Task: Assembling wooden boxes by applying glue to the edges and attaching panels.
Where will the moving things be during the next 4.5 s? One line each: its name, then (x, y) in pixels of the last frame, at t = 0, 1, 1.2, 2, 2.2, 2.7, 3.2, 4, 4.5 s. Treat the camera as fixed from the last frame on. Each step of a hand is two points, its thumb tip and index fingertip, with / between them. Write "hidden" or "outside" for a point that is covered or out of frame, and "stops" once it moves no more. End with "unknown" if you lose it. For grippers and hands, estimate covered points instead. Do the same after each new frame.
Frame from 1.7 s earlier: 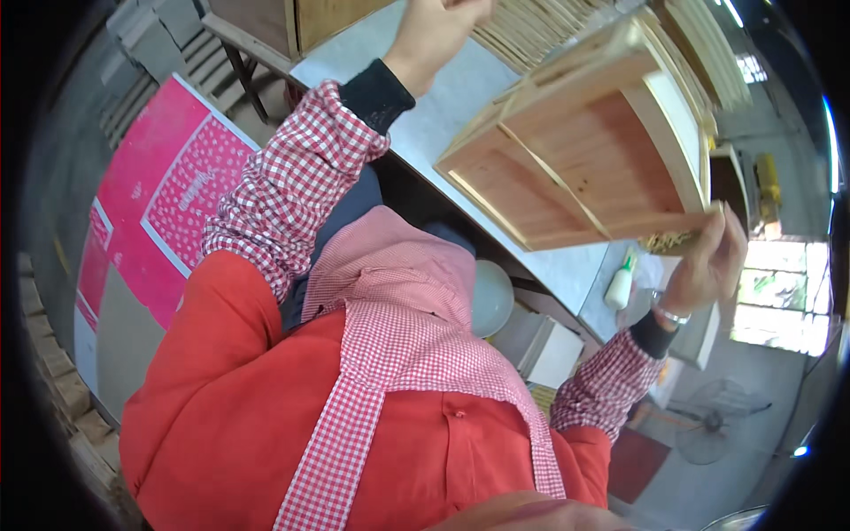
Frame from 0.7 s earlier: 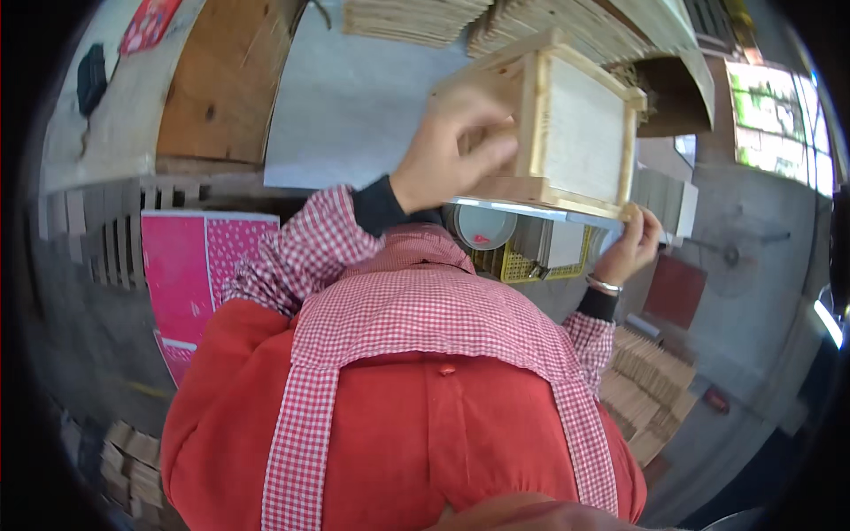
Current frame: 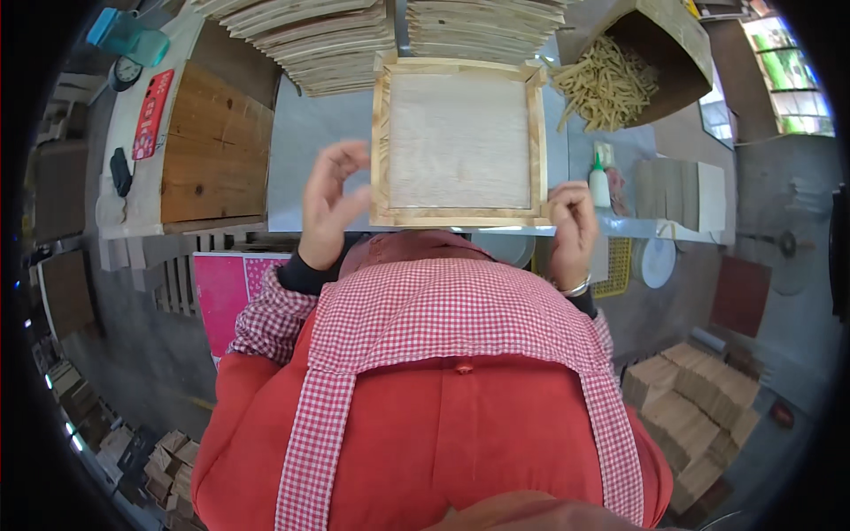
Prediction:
tapered wooden box: (458, 143) (446, 143) (430, 129) (441, 139) (439, 135) (436, 147) (415, 148) (378, 153) (419, 149)
tan rubber band: hidden hidden hidden hidden hidden hidden (588, 120) (554, 117) (577, 101)
left hand: (376, 193)/(375, 161) (374, 44)/(400, 65) (322, 51)/(352, 65) (306, 95)/(331, 90) (352, 35)/(375, 40) (356, 45)/(384, 60) (328, 37)/(359, 54) (294, 52)/(315, 60) (460, 86)/(470, 22)
right hand: (567, 199)/(564, 193) (529, 54)/(530, 65) (576, 77)/(566, 72) (519, 56)/(520, 70) (519, 47)/(519, 62) (518, 57)/(521, 74) (512, 45)/(508, 60) (540, 131)/(542, 138) (576, 123)/(582, 114)

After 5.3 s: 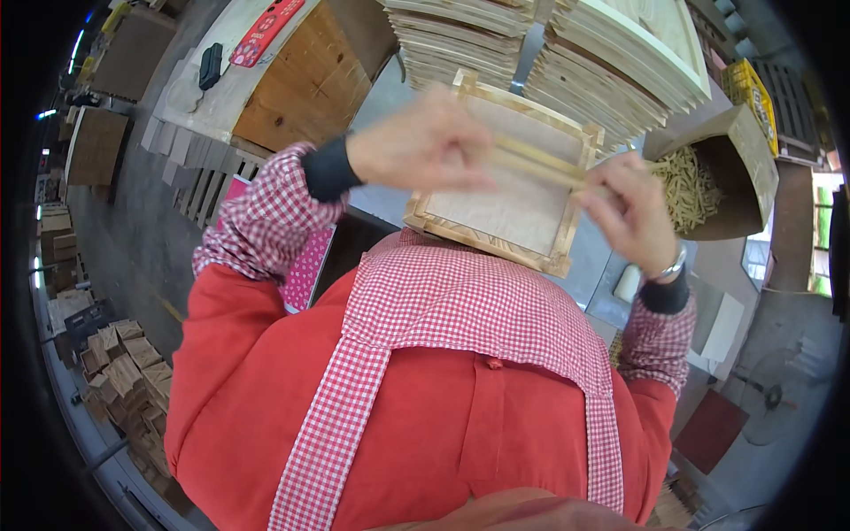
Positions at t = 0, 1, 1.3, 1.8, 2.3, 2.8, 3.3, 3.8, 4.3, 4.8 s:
tapered wooden box: (502, 179) (502, 179) (502, 179) (492, 197) (509, 199) (500, 204) (504, 191) (467, 172) (490, 218) (511, 213)
tan rubber band: hidden hidden hidden hidden hidden hidden (534, 232) (497, 242) (446, 256) (470, 252)
tan rubber band: (531, 159) (430, 121) (597, 193) (598, 216) (550, 253) (539, 245) (522, 248) (472, 216) (474, 226) (505, 221)
left hand: (474, 178)/(464, 161) (398, 223)/(386, 209) (406, 215)/(398, 186) (514, 248)/(519, 224) (534, 252)/(536, 233) (524, 255)/(527, 236) (500, 242)/(514, 225) (482, 39)/(482, 47) (482, 123)/(485, 129) (476, 121)/(488, 115)
right hand: (585, 195)/(598, 190) (555, 285)/(581, 279) (553, 264)/(570, 248) (619, 213)/(629, 213) (533, 275)/(539, 274) (578, 318)/(577, 307) (537, 241)/(535, 247) (510, 273)/(496, 263) (587, 232)/(585, 220) (605, 186)/(606, 168)

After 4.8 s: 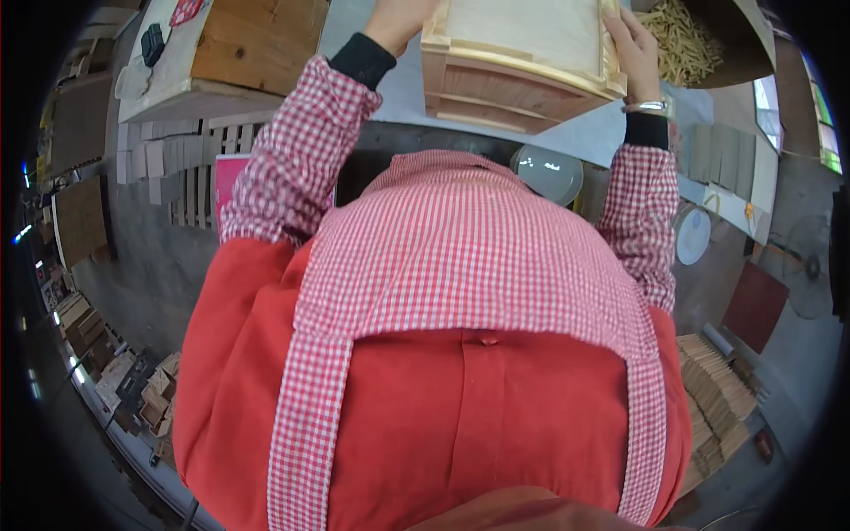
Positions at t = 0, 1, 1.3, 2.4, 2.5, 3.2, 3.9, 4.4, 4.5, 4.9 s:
tapered wooden box: (521, 60) (516, 44) (517, 47) (496, 45) (492, 37) (579, 52) (580, 17) (546, 25) (545, 26) (528, 30)
tan rubber band: (491, 105) (489, 103) (489, 104) (481, 92) (478, 97) (501, 95) (528, 95) (515, 99) (508, 94) (498, 88)
left hand: outside outside outside outside outside outside outside outside (435, 3)/(456, 5) (462, 36)/(470, 38)
right hand: (610, 7)/outside (627, 49)/(608, 37) (610, 29)/(602, 16) (601, 25)/(591, 12) (601, 32)/(589, 25) (640, 106)/(626, 83) (673, 132)/(654, 91) (619, 100)/(614, 83) (642, 91)/(634, 77) (487, 29)/outside

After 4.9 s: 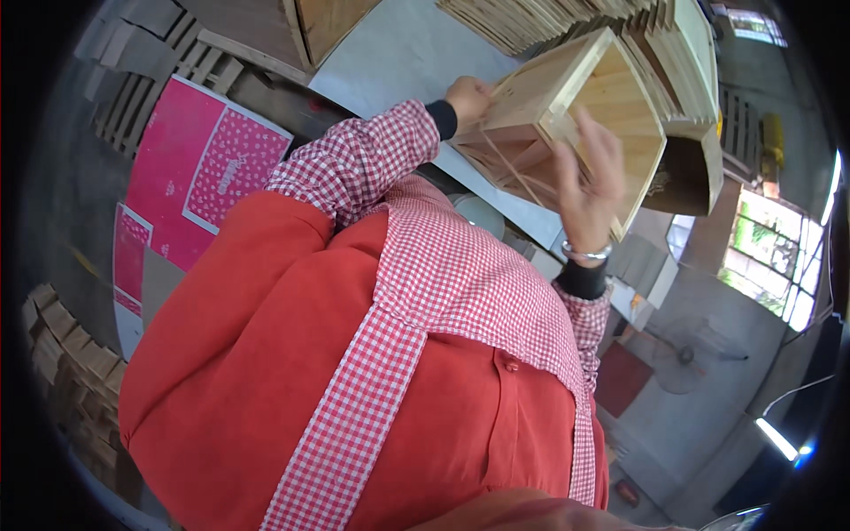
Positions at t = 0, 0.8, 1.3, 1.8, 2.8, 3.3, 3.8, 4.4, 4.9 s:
tapered wooden box: (564, 133) (598, 123) (588, 139) (558, 134) (583, 156) (423, 214) (152, 213) (118, 146) (147, 117)
tan rubber band: (498, 153) (508, 170) (515, 182) (500, 165) hidden hidden hidden hidden hidden
left hand: (495, 96)/(500, 101) (612, 45)/(607, 47) (591, 30)/(582, 29) (583, 7)/(576, 13) (578, 88)/(561, 71) (336, 193)/(334, 161) (171, 234)/(173, 222) (121, 139)/(124, 147) (241, 159)/(243, 154)
right hand: (575, 143)/(584, 112) (552, 163)/(545, 132) (656, 160)/(662, 149) (646, 140)/(649, 128) (622, 194)/(613, 175) (544, 159)/(535, 110) (405, 124)/(401, 100) (451, 195)/(455, 192) (410, 255)/(414, 262)

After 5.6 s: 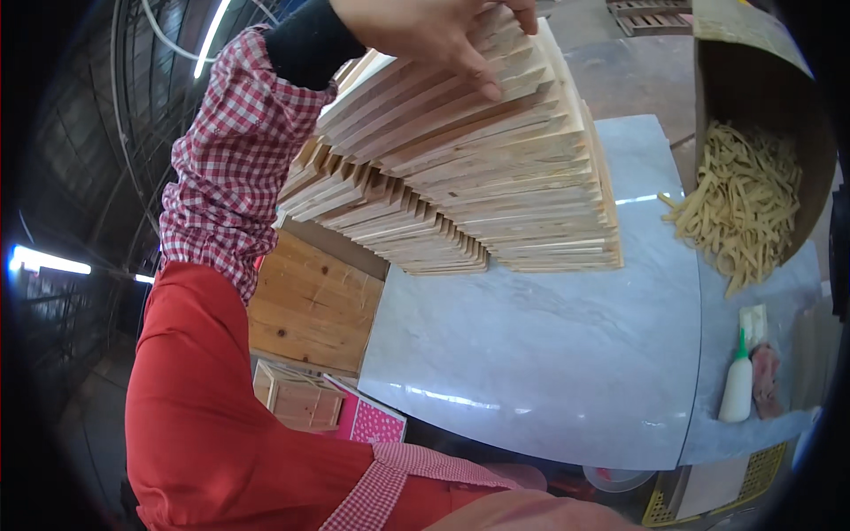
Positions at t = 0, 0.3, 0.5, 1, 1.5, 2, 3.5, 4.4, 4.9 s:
pair of grooved wooden panels: (445, 60) (430, 21) (354, 99) (289, 184) (487, 424) (531, 414) (511, 413) stops
pink rag: (766, 380) (766, 380) (766, 380) (766, 380) (766, 380) (766, 380) (720, 311) (524, 289) (700, 346)
left hand: (518, 75)/(559, 12) (544, 80)/(553, 48) (537, 131)/(541, 90) (338, 215)/(292, 183) (442, 432)/(459, 403) (478, 446)/(499, 431) (442, 462)/(452, 449) (446, 466)/(454, 453) (443, 461)/(462, 452)
right hand: (515, 431)/(521, 431) (550, 449)/(557, 446) (581, 434)/(586, 431) (630, 446)/(634, 445) (633, 467)/(635, 461) (614, 353)/(626, 331) (735, 310)/(737, 288) (546, 282)/(532, 278) (726, 331)/(716, 311)

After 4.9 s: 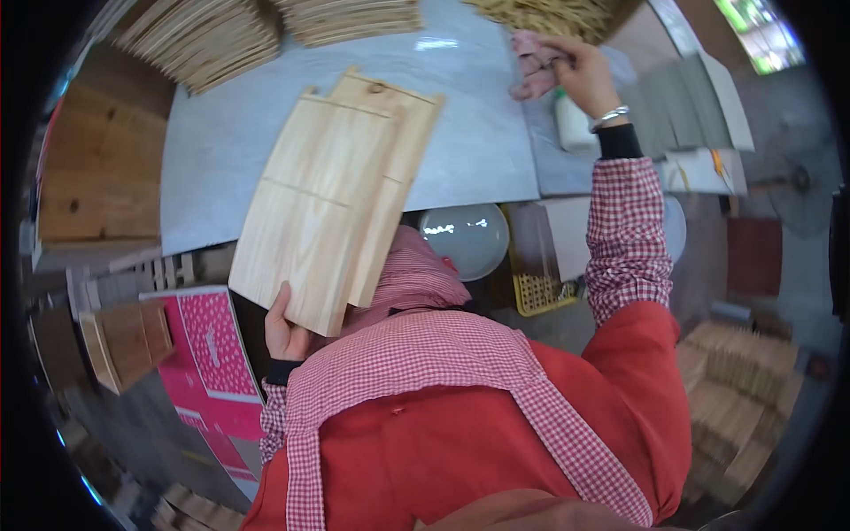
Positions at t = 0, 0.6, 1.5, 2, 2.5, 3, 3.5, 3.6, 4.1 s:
pink rag: (534, 64) (612, 148) stops
white glue bottle with green nozzle: (571, 119) (573, 119) (419, 70) (427, 66) (451, 83) (361, 82) (436, 109) (412, 117) (310, 168)
left hand: (287, 287)/(301, 273) (296, 279)/(301, 262) (303, 280)/(305, 262) (304, 280)/(306, 265) (305, 279)/(307, 261) stops
right hand: (556, 63)/(541, 46) (575, 131)/(593, 118) (418, 64)/(445, 57) (425, 63)/(453, 45) (447, 74)/(476, 72) (357, 78)/(391, 58) (435, 101)/(466, 83) (412, 112)/(442, 99) (311, 164)/(335, 132)

